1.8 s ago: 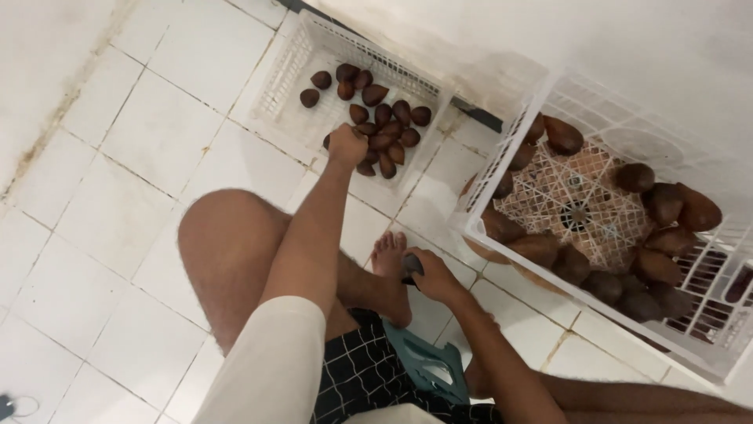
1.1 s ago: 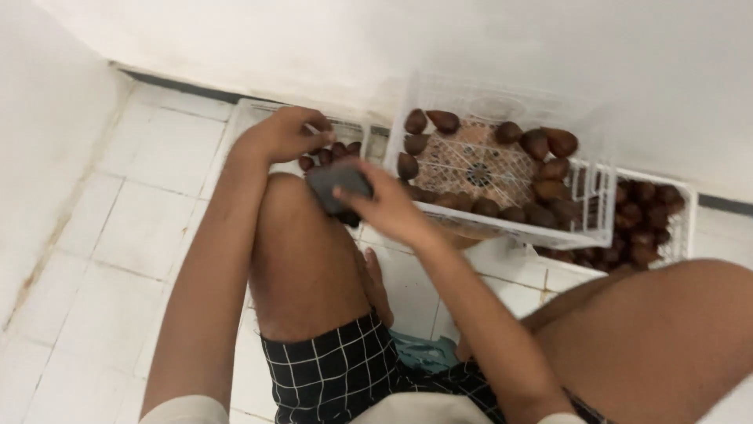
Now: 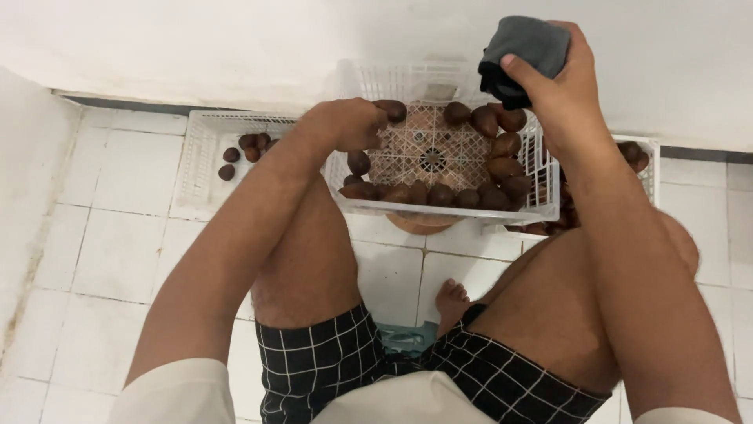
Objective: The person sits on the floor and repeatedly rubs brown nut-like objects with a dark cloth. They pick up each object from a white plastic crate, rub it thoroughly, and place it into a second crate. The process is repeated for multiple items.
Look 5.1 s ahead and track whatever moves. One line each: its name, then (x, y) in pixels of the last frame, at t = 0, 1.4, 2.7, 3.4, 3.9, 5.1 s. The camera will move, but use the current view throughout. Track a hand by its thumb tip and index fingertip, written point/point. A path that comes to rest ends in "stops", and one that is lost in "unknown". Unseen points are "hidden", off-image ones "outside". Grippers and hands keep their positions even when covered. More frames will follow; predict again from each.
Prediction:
dark grey folded cloth: (524, 59) (519, 42) (537, 40) (488, 57) (465, 63) (474, 72)
brown salak fruit: (456, 113) (456, 113) (455, 114) (440, 87) (426, 80) (425, 91)
left hand: (380, 147)/(378, 134) (372, 138)/(366, 141) (468, 121)/(445, 106) (448, 113)/(439, 73) (438, 104)/(430, 66) (431, 115)/(431, 65)
right hand: (507, 57)/(533, 34) (507, 40)/(532, 15) (526, 38)/(554, 8) (481, 73)/(495, 23) (463, 93)/(458, 35) (470, 95)/(446, 61)

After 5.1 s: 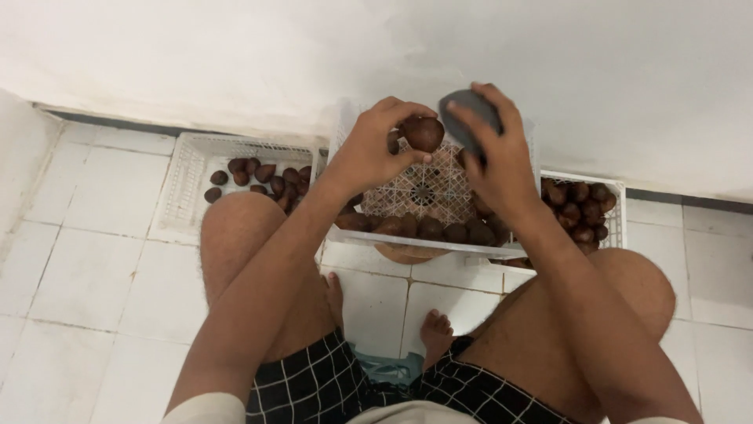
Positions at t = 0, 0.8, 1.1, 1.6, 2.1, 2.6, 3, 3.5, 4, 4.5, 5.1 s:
dark grey folded cloth: (469, 120) (452, 125) (460, 114) (467, 116) (476, 106) (454, 115) (468, 106) (457, 110) (434, 129) (416, 112) (408, 112)
brown salak fruit: (424, 133) (421, 115) (424, 119) (434, 115) (429, 107) (422, 98) (416, 93) (447, 123) (481, 102) (456, 110) (466, 114)
left hand: (428, 155)/(431, 111) (432, 137)/(428, 95) (435, 146)/(428, 106) (439, 143)/(415, 105) (429, 131)/(424, 97) (421, 118)/(414, 99) (409, 102)/(407, 89) (439, 125)/(433, 108) (451, 124)/(434, 105) (430, 115)/(411, 85) (413, 110)/(407, 78)
right hand: (464, 139)/(445, 109) (458, 147)/(449, 115) (472, 142)/(453, 103) (467, 140)/(457, 95) (481, 137)/(464, 85) (461, 132)/(447, 103) (470, 126)/(459, 79) (431, 143)/(437, 100) (454, 118)/(482, 73) (455, 127)/(460, 90) (461, 127)/(483, 96)

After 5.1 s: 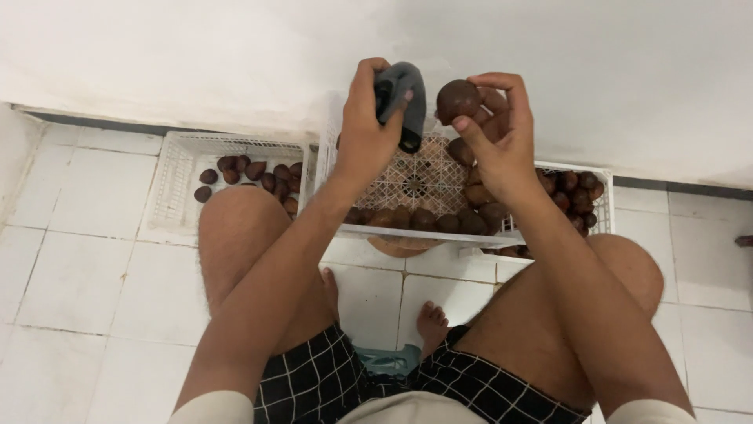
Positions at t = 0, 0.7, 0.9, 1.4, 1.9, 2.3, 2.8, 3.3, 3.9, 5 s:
dark grey folded cloth: (400, 104) (423, 115) (409, 101) (401, 103) (404, 107) (412, 106) (405, 106) (429, 117) (418, 144) (454, 123)
brown salak fruit: (458, 102) (467, 104) (435, 106) (434, 97) (439, 100) (448, 92) (439, 99) (474, 84) (432, 96) (418, 125)
left hand: (406, 101)/(399, 69) (436, 122)/(426, 86) (418, 113)/(412, 80) (413, 115)/(404, 81) (415, 118)/(407, 84) (421, 111)/(416, 81) (417, 117)/(414, 86) (434, 115)/(433, 82) (415, 104)/(415, 93) (433, 144)/(426, 103)
right hand: (453, 116)/(474, 85) (444, 120)/(467, 87) (427, 118)/(443, 79) (430, 104)/(446, 67) (419, 111)/(444, 70) (461, 99)/(466, 53) (430, 111)/(444, 69) (467, 93)/(487, 65) (415, 128)/(432, 67) (435, 135)/(463, 95)

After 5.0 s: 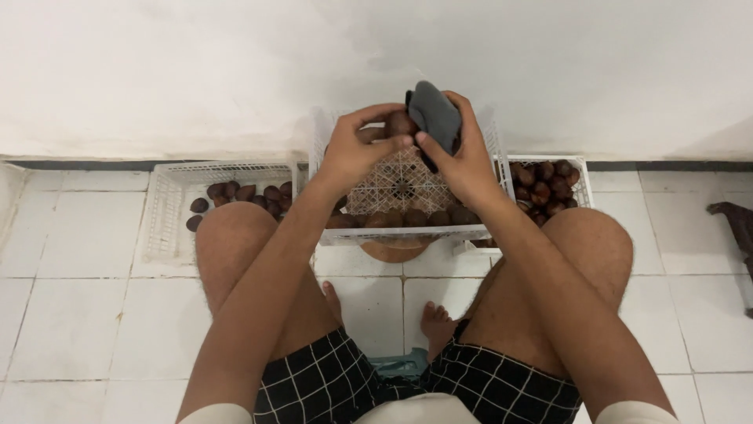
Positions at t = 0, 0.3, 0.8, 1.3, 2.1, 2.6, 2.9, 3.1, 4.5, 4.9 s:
dark grey folded cloth: (433, 120) (452, 118) (414, 124) (431, 135) (429, 139) (427, 142) (436, 142) (446, 132) (438, 127) (430, 127)
brown salak fruit: (400, 126) (400, 127) (402, 126) (404, 126) (399, 150) (399, 139) (404, 129) (394, 124) (404, 131) (404, 134)
left hand: (416, 141)/(405, 105) (413, 149)/(392, 106) (408, 141)/(400, 109) (418, 135)/(407, 107) (414, 163)/(405, 132) (411, 152)/(402, 121) (410, 139)/(402, 109) (407, 142)/(387, 108) (414, 146)/(404, 124) (414, 133)/(410, 117)
right hand: (417, 133)/(438, 95) (443, 117)/(453, 95) (416, 132)/(401, 112) (429, 137)/(423, 97) (433, 149)/(419, 118) (425, 149)/(418, 111) (440, 143)/(427, 113) (450, 133)/(451, 93) (431, 133)/(437, 118) (431, 136)/(431, 93)

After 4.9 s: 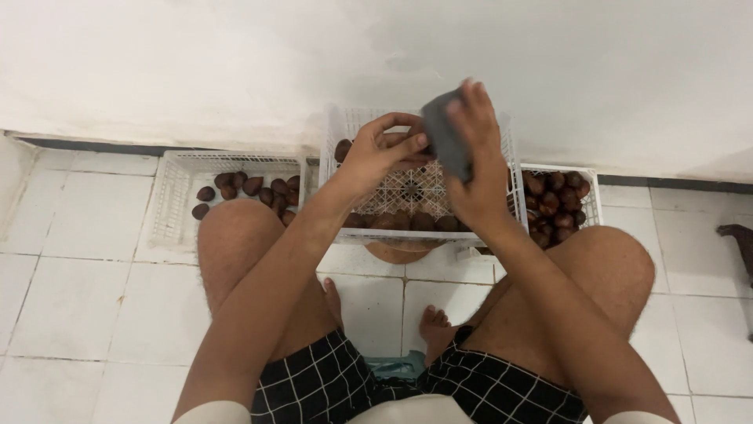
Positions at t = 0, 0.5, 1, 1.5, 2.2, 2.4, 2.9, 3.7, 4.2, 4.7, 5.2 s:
brown salak fruit: (419, 139) (418, 135) (419, 138) (419, 137) (416, 136) (415, 133) (413, 129) (407, 127) stops
left hand: (430, 139)/(425, 122) (422, 144)/(423, 121) (432, 156)/(426, 116) (431, 155)/(420, 111) (428, 156)/(417, 108) (426, 151)/(421, 111) (422, 150)/(412, 112) (416, 144)/(407, 114) (413, 141)/(405, 112) (419, 153)/(405, 119) (416, 152)/(407, 104)
right hand: (446, 143)/(450, 99) (464, 147)/(450, 107) (448, 148)/(446, 107) (459, 153)/(440, 111) (456, 155)/(446, 114) (456, 149)/(447, 109) (457, 148)/(450, 105) (450, 154)/(430, 108) (450, 153)/(428, 121) (452, 152)/(434, 112) (459, 145)/(442, 108)

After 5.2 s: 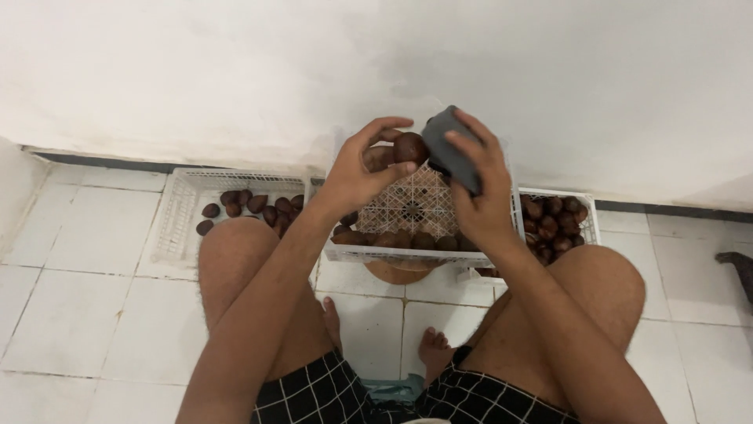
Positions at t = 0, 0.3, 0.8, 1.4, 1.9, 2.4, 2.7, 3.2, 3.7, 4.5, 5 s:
dark grey folded cloth: (451, 148) (451, 152) (451, 151) (446, 158) (444, 159) (446, 163) (444, 150) (442, 150) (435, 167) (444, 159) (382, 200)
brown salak fruit: (409, 150) (406, 148) (407, 150) (405, 151) (410, 155) (411, 159) (408, 150) (405, 152) (397, 158) (390, 151) (315, 161)
left hand: (419, 171)/(411, 127) (414, 169)/(402, 134) (414, 166)/(404, 133) (416, 168)/(406, 136) (420, 170)/(411, 134) (421, 177)/(406, 141) (422, 170)/(413, 134) (422, 172)/(414, 135) (414, 168)/(407, 138) (396, 165)/(386, 137) (321, 174)/(311, 143)
right hand: (459, 165)/(443, 130) (463, 167)/(447, 123) (460, 166)/(438, 128) (457, 171)/(442, 129) (452, 173)/(436, 134) (455, 174)/(440, 136) (459, 168)/(441, 136) (450, 164)/(442, 131) (440, 175)/(432, 149) (430, 158)/(435, 122) (384, 211)/(378, 163)

